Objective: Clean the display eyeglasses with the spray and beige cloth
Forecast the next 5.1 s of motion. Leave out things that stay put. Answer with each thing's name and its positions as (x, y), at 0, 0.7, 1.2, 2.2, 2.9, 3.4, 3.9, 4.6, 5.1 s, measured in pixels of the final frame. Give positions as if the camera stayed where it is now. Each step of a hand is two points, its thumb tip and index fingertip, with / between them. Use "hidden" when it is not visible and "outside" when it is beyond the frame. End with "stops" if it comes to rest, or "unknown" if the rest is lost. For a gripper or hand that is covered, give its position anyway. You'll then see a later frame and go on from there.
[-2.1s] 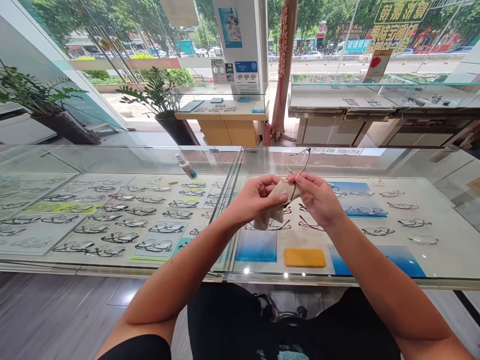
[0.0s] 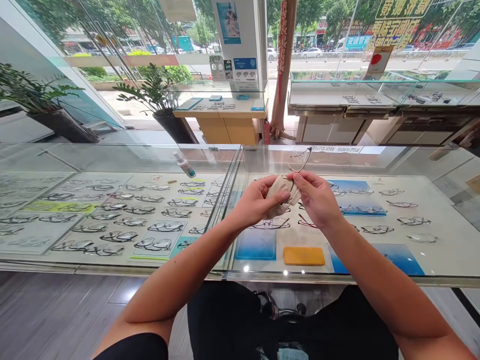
beige cleaning cloth: (278, 195) (273, 187) (281, 196) (278, 204) (271, 181) (271, 183) (269, 187) stops
left hand: (295, 193)/(293, 186) (287, 182)/(283, 191) (289, 184)/(285, 199) (284, 180)/(290, 189) (267, 165)/(271, 172) (269, 167)/(273, 180) (272, 170)/(271, 183) (280, 184)/(279, 180) (285, 188)/(277, 185)
right hand: (293, 174)/(289, 177) (286, 181)/(281, 182) (292, 176)/(288, 180) (288, 181)/(284, 182) (284, 186)/(281, 190) (281, 189)/(280, 193) (283, 189)/(282, 197) (284, 190)/(285, 199) (280, 193)/(282, 202)

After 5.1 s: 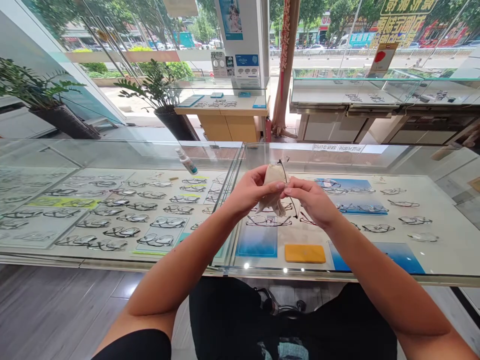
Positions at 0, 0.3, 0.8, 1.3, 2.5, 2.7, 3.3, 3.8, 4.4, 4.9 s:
left hand: (288, 185)/(280, 182) (287, 181)/(282, 181) (283, 172)/(279, 184) (290, 188)/(280, 183) (275, 172)/(278, 177) (278, 181)/(283, 176) (290, 185)/(277, 181) (274, 169)/(273, 185) (284, 188)/(282, 178) (280, 171)/(271, 185)
right hand: (283, 190)/(285, 199) (281, 191)/(280, 199) (281, 191)/(280, 199) (281, 192)/(280, 200) (284, 190)/(286, 199) (286, 189)/(286, 198) (282, 190)/(282, 200) (281, 192)/(282, 203) (286, 188)/(286, 200) (277, 195)/(277, 207)

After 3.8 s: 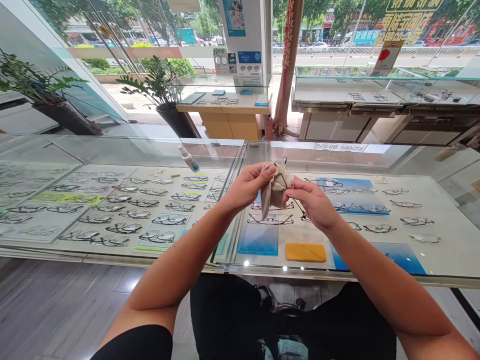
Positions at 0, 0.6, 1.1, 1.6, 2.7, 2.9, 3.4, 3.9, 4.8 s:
thin dark-framed eyeglasses: (287, 185) (288, 183) (283, 187) (289, 182) (293, 147) (290, 133) (321, 119) (316, 118) (316, 104)
beige cleaning cloth: (274, 187) (276, 183) (273, 188) (276, 184) (219, 163) (221, 161) hidden hidden hidden
left hand: (278, 167)/(276, 183) (287, 187)/(285, 176) (283, 169)/(273, 183) (284, 178)/(284, 175) (228, 144)/(228, 155) (228, 156)/(225, 162) (259, 131)/(256, 110) (312, 156)/(312, 86) (297, 130)/(285, 90)
right hand: (284, 191)/(284, 202) (288, 187)/(288, 199) (280, 193)/(280, 205) (288, 186)/(289, 198) (296, 158)/(300, 173) (297, 140)/(305, 158) (334, 126)/(340, 149) (332, 123)/(341, 146) (339, 105)/(337, 97)

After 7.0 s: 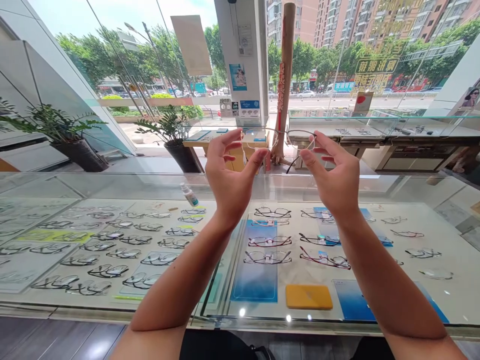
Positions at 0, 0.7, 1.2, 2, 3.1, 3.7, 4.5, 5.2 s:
left hand: (266, 150)/(244, 132) (266, 151)/(248, 133) (267, 150)/(248, 135) (269, 152)/(242, 132) (266, 155)/(236, 129) (268, 159)/(232, 131) (271, 159)/(242, 133) (274, 157)/(245, 135)
right hand: (300, 152)/(309, 131) (305, 151)/(312, 126) (307, 149)/(311, 125) (302, 154)/(307, 128) (297, 160)/(308, 127) (324, 144)/(313, 131) stops

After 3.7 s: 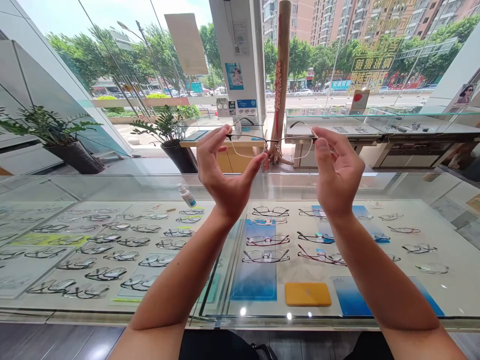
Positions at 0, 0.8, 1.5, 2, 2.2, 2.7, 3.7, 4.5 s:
thin dark-framed eyeglasses: (271, 143) (274, 143) (276, 143) (272, 145) (273, 144) (272, 141) (285, 164) (273, 146)
left hand: (264, 159)/(226, 131) (267, 158)/(236, 132) (269, 157)/(240, 135) (264, 152)/(237, 134) (261, 153)/(239, 134) (261, 155)/(229, 131) (293, 184)/(269, 145) (283, 158)/(277, 162)
right hand: (318, 142)/(308, 130) (320, 139)/(305, 135) (317, 139)/(307, 136) (312, 142)/(307, 139) (315, 142)/(309, 138) (323, 139)/(314, 134) (297, 166)/(294, 169) (285, 168)/(272, 167)

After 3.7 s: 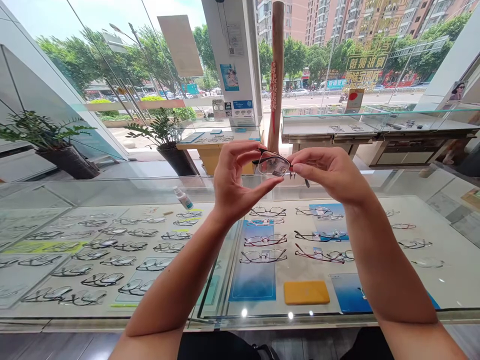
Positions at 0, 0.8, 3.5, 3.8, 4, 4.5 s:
thin dark-framed eyeglasses: (277, 165) (266, 147) hidden hidden (287, 165) (276, 156)
left hand: (287, 184)/(261, 146) (276, 159)/(271, 163) unknown
right hand: (290, 166)/(288, 169) (278, 169)/(266, 168) (325, 140)/(330, 167) (310, 148)/(320, 179) (295, 155)/(303, 176) (279, 161)/(281, 163)

